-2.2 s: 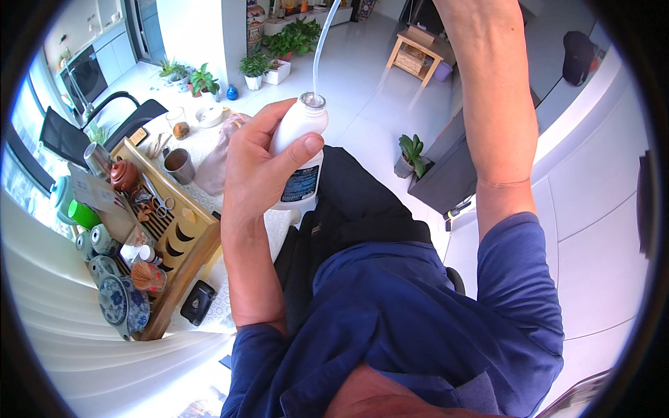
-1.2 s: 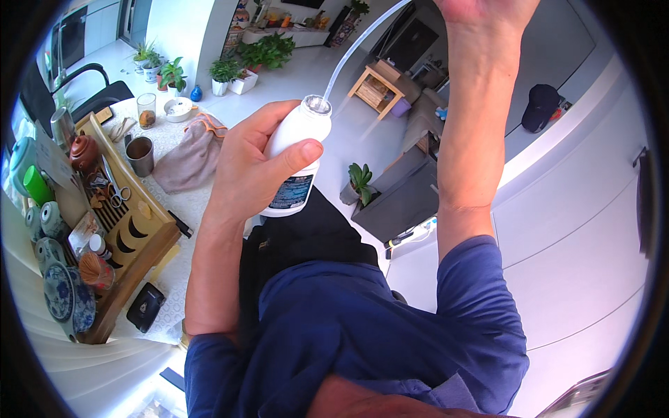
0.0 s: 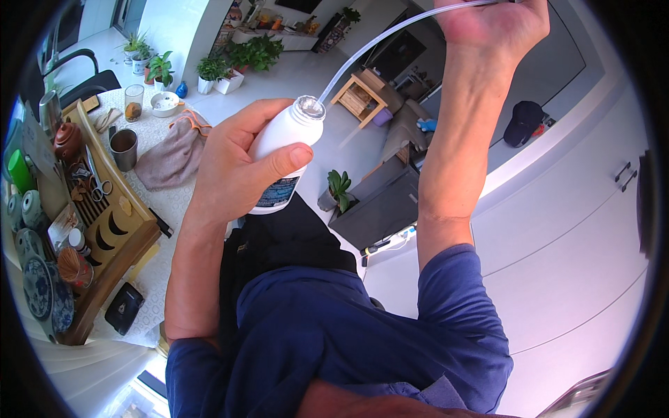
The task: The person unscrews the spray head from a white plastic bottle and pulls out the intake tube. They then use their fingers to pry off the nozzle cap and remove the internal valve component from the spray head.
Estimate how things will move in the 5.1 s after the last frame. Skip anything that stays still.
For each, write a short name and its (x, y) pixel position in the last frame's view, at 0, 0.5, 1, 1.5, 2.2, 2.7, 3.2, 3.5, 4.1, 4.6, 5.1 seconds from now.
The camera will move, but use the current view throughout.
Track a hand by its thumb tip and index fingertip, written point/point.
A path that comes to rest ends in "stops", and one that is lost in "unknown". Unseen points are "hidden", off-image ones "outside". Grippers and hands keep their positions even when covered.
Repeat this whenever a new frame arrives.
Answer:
white trigger spray head with tube: (439, 10) outside outside outside outside outside outside outside outside outside outside

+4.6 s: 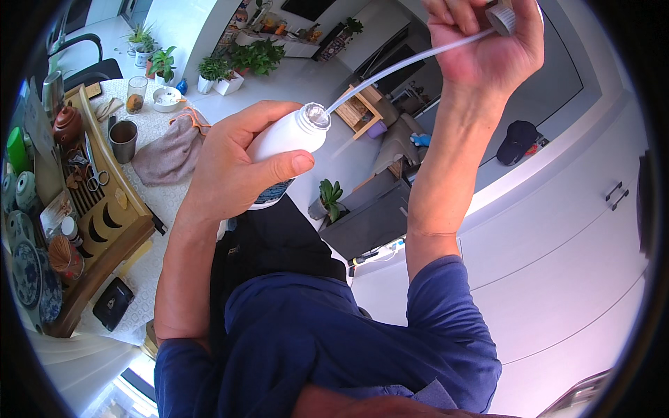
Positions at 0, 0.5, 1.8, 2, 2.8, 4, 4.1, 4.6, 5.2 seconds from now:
white plastic bottle: (284, 151) (284, 152) (273, 153) (273, 154) (190, 134) (107, 117) (114, 114) (150, 98) (150, 98)
white trigger spray head with tube: (502, 18) (498, 14) (469, 27) (441, 46) (354, 102) (412, 158) (417, 161) (430, 172) (440, 173)
pinkish-grey cloth with orange trim: (170, 148) (170, 148) (170, 148) (170, 148) (170, 148) (170, 148) (170, 148) (210, 149) (239, 71)
right hand: outside outside outside outside (454, 70)/(435, 64) (431, 156)/(424, 140) (434, 159)/(427, 142) (443, 174)/(434, 152) (447, 176)/(438, 152)

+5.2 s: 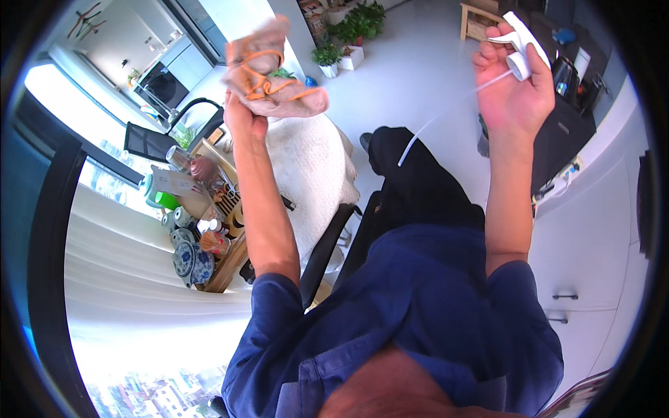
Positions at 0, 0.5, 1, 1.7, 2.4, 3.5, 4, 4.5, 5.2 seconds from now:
white trigger spray head with tube: (520, 52) outside (314, 41) outside outside (444, 11) (470, 14) (606, 91) (309, 72)
pinkish-grey cloth with orange trim: (270, 75) (322, 145) (347, 136) (344, 139) (334, 140) (307, 153) (302, 159) stops
small white square nozzle cap: (510, 18) (402, 13) (279, 46) hidden hidden outside outside hidden (275, 66)
left hand: (243, 82)/(246, 75) (286, 125)/(315, 99) (339, 104)/(355, 92) (351, 121)/(353, 106) (292, 117)/(316, 107) (310, 138)/(299, 140) (311, 120)/(299, 118) (274, 116)/(281, 112) (316, 97)/(343, 79)
right hand: (531, 53)/(498, 24) outside (295, 60)/(296, 61) outside outside (477, 6)/(414, 0) (507, 9)/outside (632, 137)/(584, 48) (315, 63)/(295, 72)

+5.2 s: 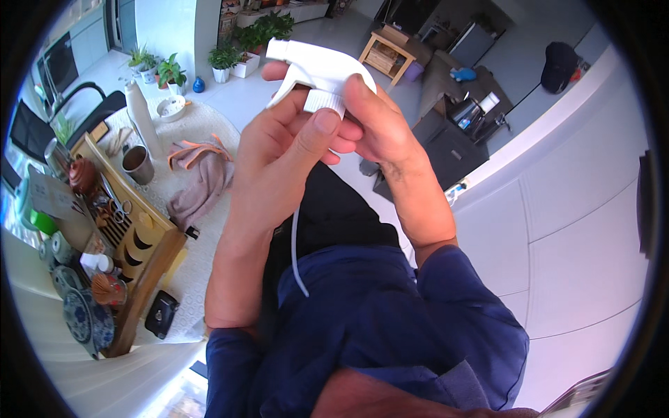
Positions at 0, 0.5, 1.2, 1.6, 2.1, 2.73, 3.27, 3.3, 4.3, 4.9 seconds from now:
white trigger spray head with tube: (322, 75) (326, 70) (315, 68) (327, 68) (353, 81) (347, 75) (342, 74) (344, 74) (329, 81) (343, 90)
small white square nozzle cap: (277, 49) (283, 35) (271, 31) (311, 18) (411, 57) (405, 61) (390, 46) (392, 45) (389, 69) (403, 74)
left hand: (332, 111)/(343, 97) (339, 130)/(329, 83) (344, 128)/(313, 84) (343, 131)/(337, 98) (339, 127)/(332, 94) (344, 123)/(318, 98) (336, 124)/(314, 94) (336, 123)/(314, 94) (338, 123)/(305, 103) (286, 91)/(300, 90)
right hand: (364, 72)/(285, 68) (354, 86)/(340, 69) (348, 67)/(337, 70) (365, 70)/(336, 54) (369, 87)/(318, 41) (352, 77)/(301, 46) (352, 72)/(296, 56) (355, 70)/(297, 55) (393, 98)/(397, 42) (408, 89)/(410, 70)

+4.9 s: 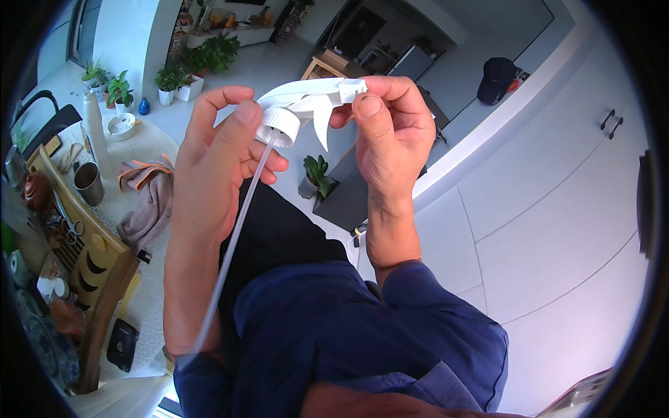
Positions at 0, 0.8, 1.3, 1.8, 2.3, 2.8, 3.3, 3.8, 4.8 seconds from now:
white trigger spray head with tube: (299, 104) (283, 124) (267, 137) (274, 130) (268, 127) (266, 129) (258, 150) (253, 161) (317, 129)
small white square nozzle cap: (353, 90) (330, 101) (320, 124) (321, 117) (314, 111) (318, 110) (298, 139) (288, 149) (346, 107)
left hand: (250, 103)/(258, 105) (232, 101)/(270, 112) (235, 103)/(266, 118) (230, 94)/(266, 107) (227, 99)/(259, 109) (232, 104)/(273, 109) (246, 115)/(282, 122) (250, 120)/(285, 140) (278, 110)/(313, 132)
right hand: (357, 103)/(358, 87) (357, 106)/(337, 93) (310, 139)/(321, 112) (322, 125)/(323, 108) (324, 127)/(316, 101) (316, 130)/(317, 97) (296, 151)/(309, 118) (290, 159)/(300, 133) (336, 125)/(348, 96)

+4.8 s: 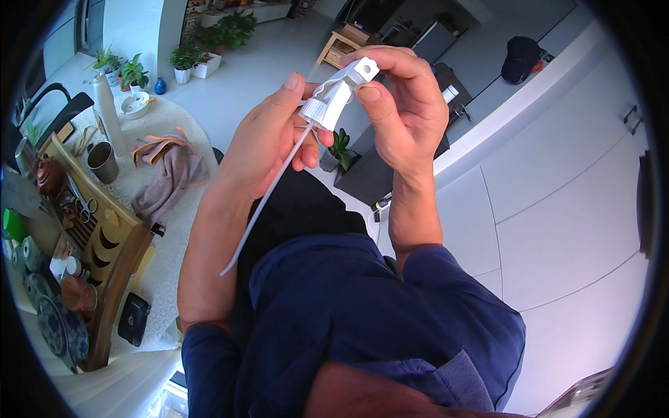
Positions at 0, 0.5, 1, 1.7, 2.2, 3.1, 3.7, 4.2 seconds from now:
white trigger spray head with tube: (334, 92) (322, 98) (325, 93) (321, 99) (293, 82) (295, 120) (289, 138) (292, 142)
small white square nozzle cap: (365, 70) (345, 80) (350, 80) (339, 97) (347, 91) (359, 115) stops
left hand: (293, 73)/(331, 98) (332, 113)/(332, 83) (338, 121)/(336, 78) (336, 124)/(331, 76) (324, 111)/(279, 48) (331, 141)/(320, 84) (324, 145)/(319, 104) (325, 139)/(320, 104)
right hand: (355, 87)/(366, 58) (338, 95)/(347, 68) (340, 91)/(348, 69) (339, 102)/(345, 78) (340, 106)/(353, 72) (339, 134)/(340, 107) (333, 136)/(343, 104) (337, 130)/(346, 104)

